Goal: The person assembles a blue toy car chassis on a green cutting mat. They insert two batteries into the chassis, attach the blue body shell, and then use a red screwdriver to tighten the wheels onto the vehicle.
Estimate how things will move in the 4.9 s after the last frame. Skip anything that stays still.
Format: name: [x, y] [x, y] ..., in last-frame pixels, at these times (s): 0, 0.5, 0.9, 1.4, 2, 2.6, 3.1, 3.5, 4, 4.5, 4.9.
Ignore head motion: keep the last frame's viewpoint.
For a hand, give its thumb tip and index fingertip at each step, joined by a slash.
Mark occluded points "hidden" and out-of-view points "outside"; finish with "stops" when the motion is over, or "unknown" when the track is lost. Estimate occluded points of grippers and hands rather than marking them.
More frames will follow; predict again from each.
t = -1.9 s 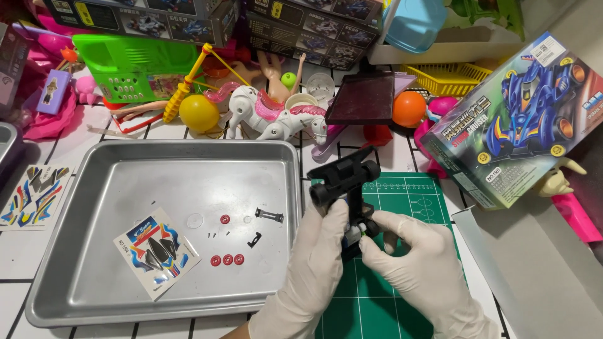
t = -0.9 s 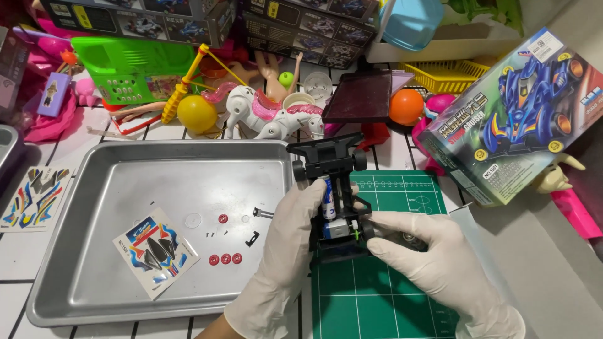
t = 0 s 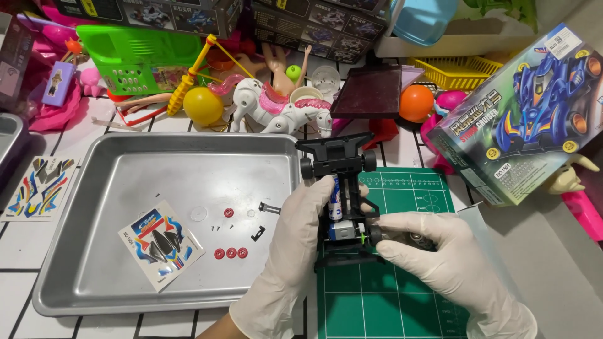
black toy car chassis: [342, 200] [344, 201] [344, 200] [343, 199] [359, 220] [368, 229] [367, 223] [369, 226] [364, 219] stops
blue and white AA battery: [335, 201] [336, 203] [336, 202] [334, 201] [351, 216] [362, 226] [361, 228] [364, 229] [360, 221] stops
blue and white AA battery: [416, 238] [415, 239] [414, 234] [416, 231] [439, 204] [416, 216] [391, 227] [388, 229] [378, 229] [370, 215] [368, 217]
left hand: [329, 175]/[365, 188] [330, 176]/[369, 194] [331, 174]/[366, 188] [329, 172]/[368, 189] [351, 187]/[378, 204] [361, 205]/[379, 211] [362, 205]/[377, 189] [366, 208]/[379, 193] [360, 204]/[375, 204] stops
right hand: [382, 249]/[379, 225] [379, 245]/[373, 226] [379, 240]/[372, 226] [383, 235]/[373, 219] [427, 205]/[425, 163] [405, 224]/[416, 185] [389, 228]/[402, 203] [385, 223]/[390, 207] [375, 256]/[376, 216] [374, 238]/[376, 216] [376, 232]/[372, 220]

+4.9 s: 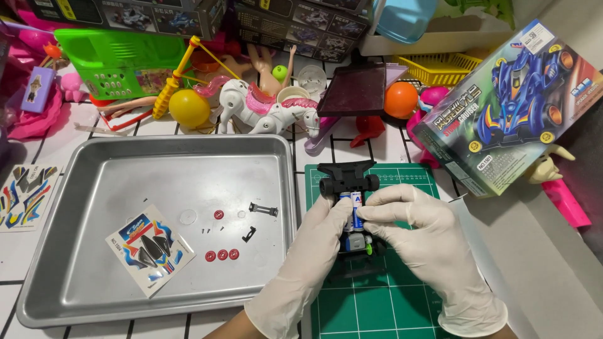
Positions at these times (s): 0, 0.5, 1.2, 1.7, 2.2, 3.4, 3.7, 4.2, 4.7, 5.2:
black toy car chassis: [352, 215] [357, 207] [338, 199] stops
blue and white AA battery: [347, 214] [351, 204] [331, 188] [330, 187] [331, 187] [329, 185] [329, 185] [330, 186] [332, 185] [324, 181]
blue and white AA battery: [357, 211] [363, 204] [344, 186] [343, 185] [344, 185] [343, 184] [342, 183] [344, 184] [345, 183] [337, 179]
left hand: [347, 197]/[361, 198] [370, 217]/[370, 194] [356, 194]/[353, 177] [355, 193]/[352, 174] [356, 191]/[353, 175] [353, 192]/[350, 172] [353, 191]/[347, 173] [354, 193]/[349, 174] [354, 190]/[351, 176] [353, 180]/[333, 156]
right hand: [365, 226]/[361, 214] [367, 222]/[377, 218] [411, 188]/[419, 175] [412, 187]/[416, 177] [411, 187]/[413, 178] [394, 201]/[391, 198] [391, 203]/[386, 200] [382, 206]/[376, 199] [348, 218]/[345, 169] [369, 183]/[377, 151]

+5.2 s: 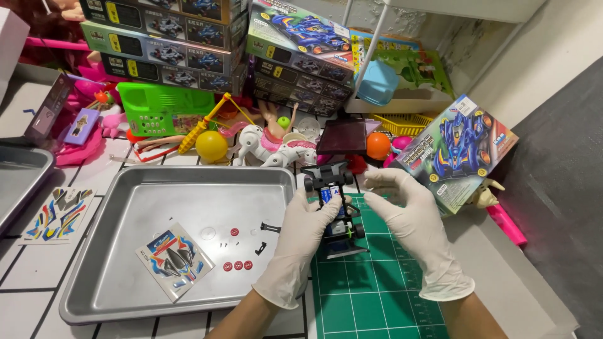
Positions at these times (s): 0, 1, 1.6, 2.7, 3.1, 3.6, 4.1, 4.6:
black toy car chassis: [334, 209] [355, 217] [359, 219] [339, 209] [338, 208] [338, 203] [325, 197] [337, 200]
blue and white AA battery: [326, 196] [351, 212] [355, 214] [335, 198] [338, 205] [338, 200] [325, 190] [287, 168]
blue and white AA battery: [335, 194] [359, 221] [364, 222] [346, 196] [345, 198] [347, 192] [331, 188] [299, 162]
left hand: [348, 192]/[331, 178] [375, 216]/[358, 211] [374, 220]/[361, 212] [355, 197]/[344, 191] [336, 193]/[336, 193] [333, 192]/[332, 182] [327, 190]/[317, 169] [323, 197]/[323, 190]
right hand: [359, 197]/[363, 174] [354, 202]/[349, 181] [360, 190]/[348, 182] [363, 202]/[354, 215] [357, 210]/[340, 206] [347, 205]/[344, 191] [326, 203]/[331, 194] [299, 180]/[298, 165]

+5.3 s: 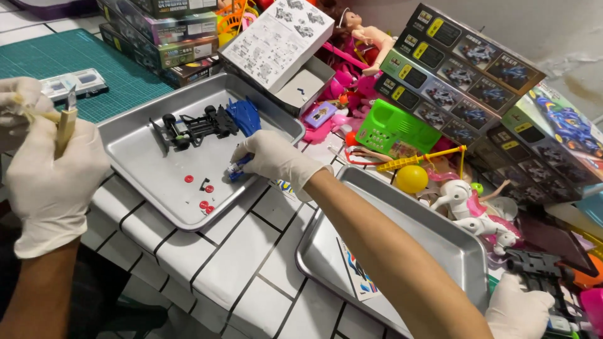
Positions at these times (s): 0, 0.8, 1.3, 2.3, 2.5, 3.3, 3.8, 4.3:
black toy car chassis: [540, 282] [516, 268] [499, 248] [463, 238] [458, 236] [429, 204] [437, 208] [425, 205]
blue car body shell: outside outside outside [560, 330] outside [540, 314] [515, 328] [522, 331]
left hand: [45, 116]/[39, 133] [537, 266]/[527, 247] [517, 249]/[501, 215] [466, 216]/[466, 213] [442, 214]/[444, 218] [420, 178]/[420, 172] [425, 176]/[442, 173] [411, 174]/[420, 179]
right hand: [240, 171]/[232, 163] outside [537, 324]/[539, 300] outside/[555, 324] outside/[580, 332] outside/[532, 305] outside/[514, 314] [442, 303]/[443, 290]

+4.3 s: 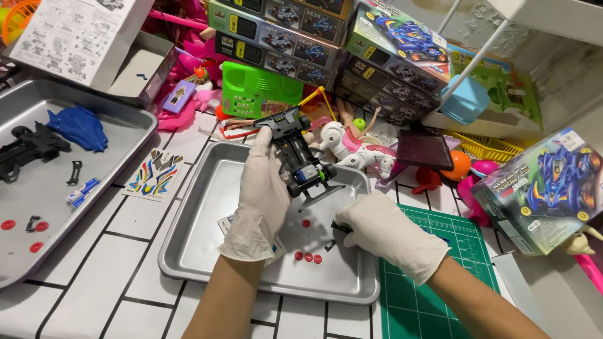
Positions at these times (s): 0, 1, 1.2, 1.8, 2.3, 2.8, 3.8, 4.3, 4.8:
black toy car chassis: [297, 153] [380, 224] [378, 224] [383, 221] [384, 222] [381, 222] [391, 221] [395, 222] [400, 222]
left hand: [266, 126]/[290, 129] [371, 166]/[378, 192] [363, 174]/[366, 199] [399, 179]/[389, 191] [401, 211]/[399, 203] [402, 210]/[398, 202] [392, 204]/[400, 202] [397, 212]/[401, 200] [403, 217]/[408, 201]
right hand: [348, 238]/[347, 226] [398, 222]/[386, 208] [393, 223]/[381, 211] [396, 219]/[382, 206] [417, 205]/[408, 188] [392, 214]/[409, 194] [411, 224]/[420, 199] [412, 225]/[427, 200] [412, 218]/[425, 192]

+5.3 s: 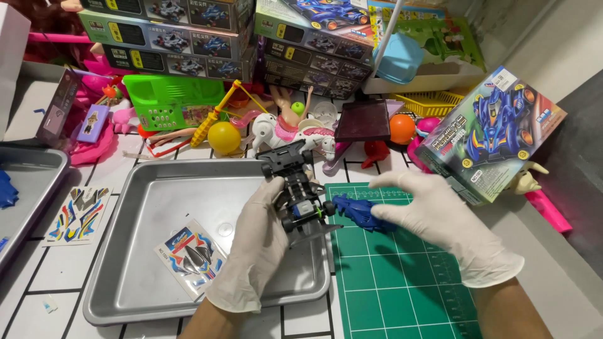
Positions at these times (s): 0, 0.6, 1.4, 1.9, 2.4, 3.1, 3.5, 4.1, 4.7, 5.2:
black toy car chassis: [297, 191] [126, 154] [155, 154] [324, 206] [336, 222] [333, 223] [332, 221] [334, 219] [349, 217] [335, 212]
blue car body shell: [363, 214] [363, 211] [385, 202] [391, 180] [368, 219] [357, 228] [354, 225] [352, 227] [357, 222] [347, 220]
left hand: [283, 176]/[293, 170] [104, 150]/[132, 128] [125, 157]/[150, 127] [285, 176]/[332, 183] [320, 202]/[340, 188] [323, 205]/[335, 179] [321, 206]/[335, 179] [322, 209]/[335, 179] [328, 226]/[351, 188] [360, 227]/[339, 185]
right hand: [374, 212]/[369, 186] [368, 231]/[358, 196] [405, 196]/[369, 187] [399, 203]/[392, 168] [363, 244]/[367, 197] [349, 259]/[355, 203] [347, 255]/[354, 205] [341, 260]/[351, 207] [343, 253]/[361, 205] [345, 238]/[354, 205]

